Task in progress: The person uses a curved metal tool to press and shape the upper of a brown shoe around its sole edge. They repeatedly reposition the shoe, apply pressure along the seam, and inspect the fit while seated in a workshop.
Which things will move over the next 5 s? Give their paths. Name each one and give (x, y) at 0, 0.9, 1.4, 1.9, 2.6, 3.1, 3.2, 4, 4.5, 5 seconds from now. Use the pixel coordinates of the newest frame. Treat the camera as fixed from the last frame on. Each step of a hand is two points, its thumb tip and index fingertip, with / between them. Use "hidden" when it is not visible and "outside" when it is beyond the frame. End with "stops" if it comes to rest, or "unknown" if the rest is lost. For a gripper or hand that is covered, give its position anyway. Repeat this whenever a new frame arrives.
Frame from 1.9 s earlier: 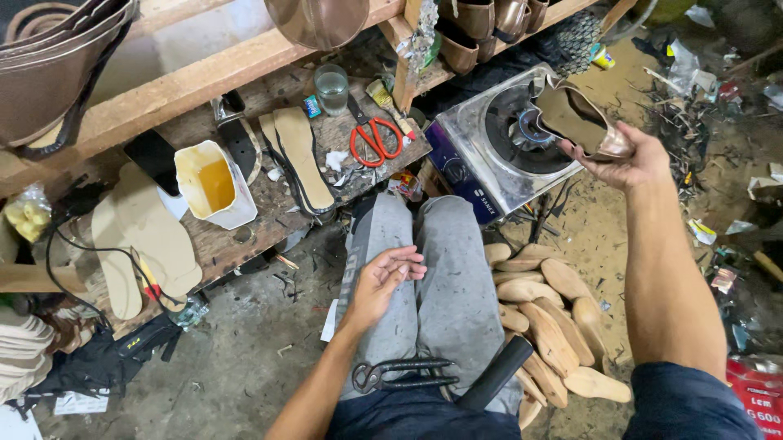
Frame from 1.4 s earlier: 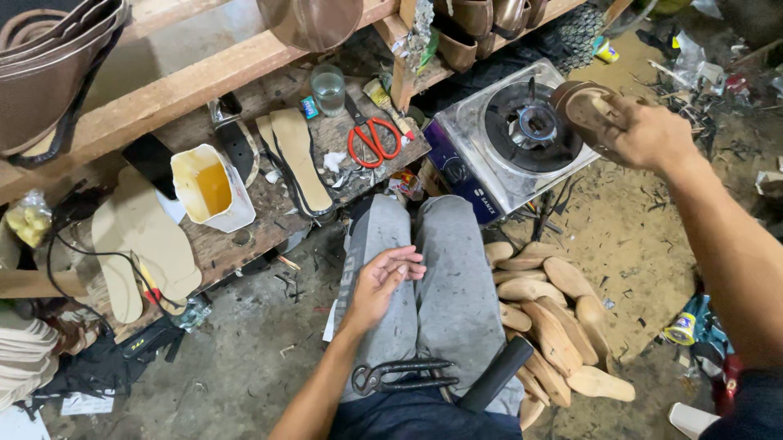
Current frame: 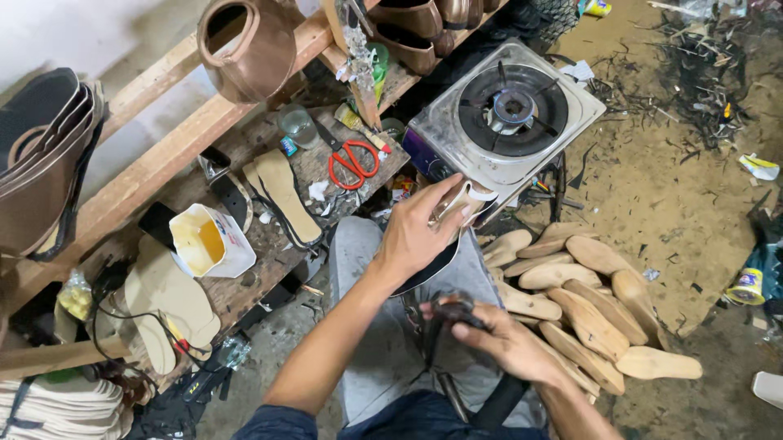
black metal pincers: (448, 320) (501, 207) (497, 266) (518, 274) (501, 269) (475, 264) (481, 260) (494, 238) (481, 240) (483, 237)
left hand: (464, 211)/(456, 174) (460, 230)/(461, 196) (455, 239)/(458, 204) (464, 247)/(462, 204) (459, 247)/(475, 209) (455, 245)/(461, 195) (458, 240)/(469, 196) (455, 230)/(461, 189) (448, 237)/(455, 192) (452, 226)/(457, 197)
right hand: (452, 330)/(439, 318) (488, 223)/(502, 212) (499, 282)/(490, 280) (499, 255)/(495, 275) (492, 273)/(485, 276) (470, 256)/(462, 271) (476, 253)/(466, 264) (494, 261)/(499, 251) (488, 259)/(494, 241) (509, 252)/(509, 244)

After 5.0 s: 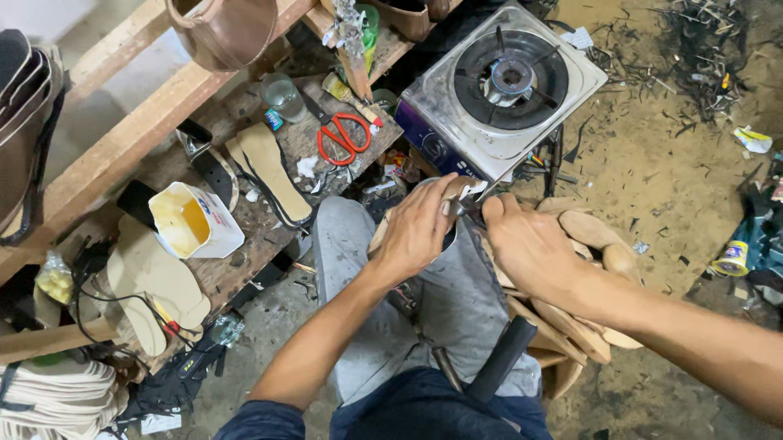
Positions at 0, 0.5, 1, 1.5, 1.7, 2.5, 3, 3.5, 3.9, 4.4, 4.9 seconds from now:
brown shoe on a wooden last: (438, 215) (440, 228) (442, 234) (437, 238) (428, 242) (426, 249) (424, 252) (410, 269) (420, 274) (421, 288) (423, 284)
black metal pincers: (477, 213) (479, 210) (480, 211) (484, 215) (473, 222) (484, 220) (475, 241) (420, 378) stops
curved metal hammer with black handle: (495, 365) (495, 365) (495, 365) (495, 365) (495, 365) (495, 365) (495, 365) (492, 388) (545, 307) (457, 252) (501, 265)
left hand: (446, 203)/(451, 172) (449, 200)/(456, 173) (453, 202)/(462, 178) (453, 204)/(464, 181) (452, 195)/(465, 175) (452, 207)/(464, 190) (453, 208)/(469, 186) (395, 206)/(406, 184) (420, 228)/(429, 202) (424, 236)/(424, 207) (426, 246)/(423, 214)
right hand: (503, 228)/(504, 220) (494, 231)/(505, 220) (491, 236)/(504, 226) (489, 240)/(504, 231) (492, 237)/(493, 226) (484, 241)/(485, 228) (475, 259)/(480, 254) (507, 371)/(492, 359) (522, 328)/(523, 297) (450, 269)/(452, 254) (480, 258)/(479, 252)

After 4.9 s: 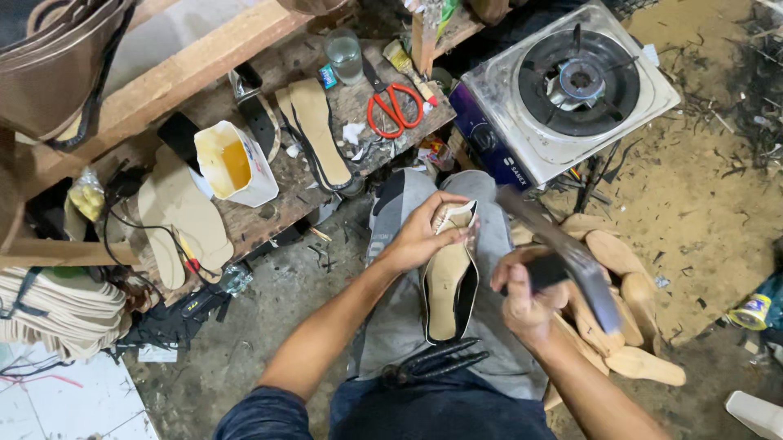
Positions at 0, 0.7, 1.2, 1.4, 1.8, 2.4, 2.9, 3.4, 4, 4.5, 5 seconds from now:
brown shoe on a wooden last: (449, 274) (450, 280) (450, 278) (449, 279) (451, 279) (439, 284) (436, 273) (435, 278) (431, 274) (586, 166) (664, 65)
curved metal hammer with black handle: (551, 269) (515, 307) (523, 284) (500, 257) (620, 311) (511, 386) stops
left hand: (460, 236)/(463, 204) (425, 188)/(475, 205) (426, 191)/(474, 211) (426, 188)/(472, 209) (425, 191)/(473, 209) (445, 254)/(446, 228) (425, 252)/(431, 228) (445, 242)/(437, 224) (433, 251)/(433, 221) (433, 216)/(441, 193) (422, 228)/(432, 220)
right hand: (526, 258)/(524, 252) (491, 303)/(503, 281) (495, 276)/(497, 267) (491, 281)/(493, 265) (575, 305)/(575, 278) (523, 348)/(527, 342) (438, 246)/(456, 228) (451, 249)/(460, 237) (474, 247)/(481, 212) (612, 185)/(567, 180) (650, 91)/(619, 62)

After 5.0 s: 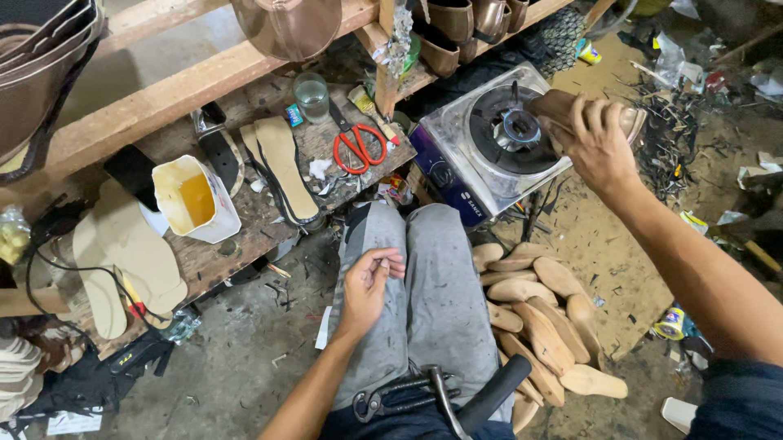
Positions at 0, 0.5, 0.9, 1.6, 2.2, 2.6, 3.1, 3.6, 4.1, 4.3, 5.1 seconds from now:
brown shoe on a wooden last: (582, 120) (562, 142) (435, 279) (404, 213) (406, 241) (410, 250) (413, 249) (427, 258) (408, 244) (416, 248) (410, 249)
black metal pincers: (398, 396) (398, 396) (398, 396) (381, 389) (473, 277) (463, 237) (468, 304) (478, 280) (441, 264) (460, 259) (449, 258)
left hand: (387, 261)/(397, 252) (388, 261)/(398, 251) (414, 222)/(424, 203) (409, 198)/(390, 167) (395, 233)/(405, 197) (411, 251)/(419, 218) (410, 258)/(421, 222) (429, 275)/(440, 232) (408, 250)/(421, 214) (417, 255)/(430, 216) (409, 242)/(406, 181)
right hand: (574, 140)/(548, 116) (567, 148)/(575, 129) (474, 283)/(435, 294) (386, 399)/(391, 382) (460, 294)/(463, 288) (430, 245)/(448, 223) (478, 327)/(459, 312) (498, 314)/(477, 291) (436, 277)/(454, 256) (464, 296)/(478, 285) (488, 284)/(468, 258)

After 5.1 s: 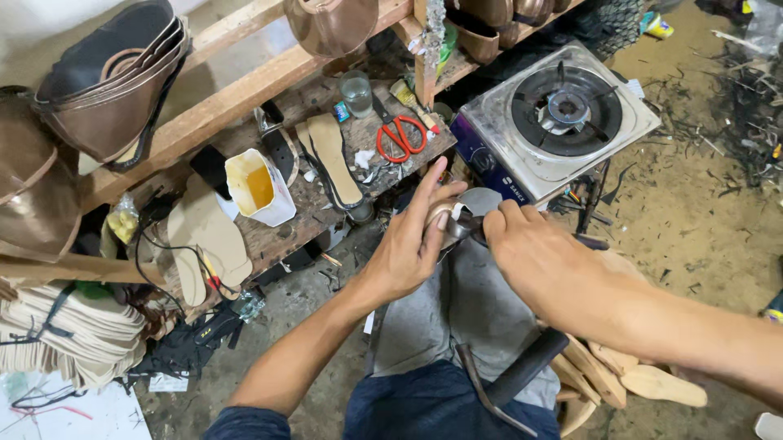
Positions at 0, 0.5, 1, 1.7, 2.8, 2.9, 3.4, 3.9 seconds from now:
brown shoe on a wooden last: (443, 222) (437, 225) (439, 229) (435, 232) (430, 236) (427, 232) (427, 236) (441, 239)
black metal pincers: (480, 230) (461, 240) (462, 241) (448, 250) (481, 235) (471, 226) (462, 228) (468, 290)
left hand: (442, 216)/(438, 158) (436, 220)/(435, 161) (434, 226)/(431, 167) (426, 227)/(424, 169) (417, 240)/(425, 181) (420, 242)/(427, 185) (427, 241)/(431, 190) (430, 259)/(441, 204)
right hand: (524, 259)/(502, 233) (473, 253)/(478, 235) (465, 256)/(483, 244) (449, 259)/(468, 245) (455, 250)/(468, 229) (440, 245)/(455, 222) (453, 244)/(464, 233) (468, 324)/(446, 303)

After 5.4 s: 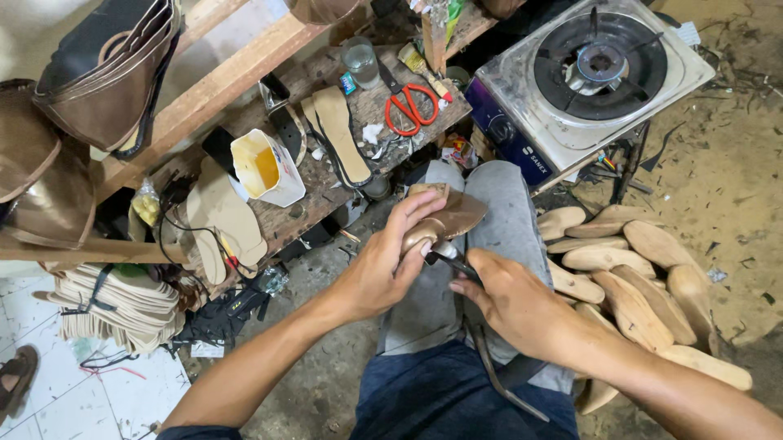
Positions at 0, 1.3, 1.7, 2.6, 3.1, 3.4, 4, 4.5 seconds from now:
brown shoe on a wooden last: (440, 220) (430, 220) (429, 212) (463, 247) (466, 252) stops
black metal pincers: (458, 266) (426, 280) (423, 374) (430, 342) stops
curved metal hammer with black handle: (519, 370) (519, 370) (519, 370) (729, 323) (547, 293) (545, 263) (570, 287) (554, 258)
left hand: (425, 247)/(431, 192) (419, 248)/(423, 215) (406, 236)/(418, 184) (450, 157)/(486, 192) (454, 164)/(486, 197) stops
right hand: (460, 289)/(473, 274) (416, 288)/(428, 279) (444, 382)/(435, 355) (605, 310)/(628, 286) (494, 265)/(505, 258) (500, 251)/(507, 239) (523, 262)/(527, 266) (522, 262)/(519, 270)

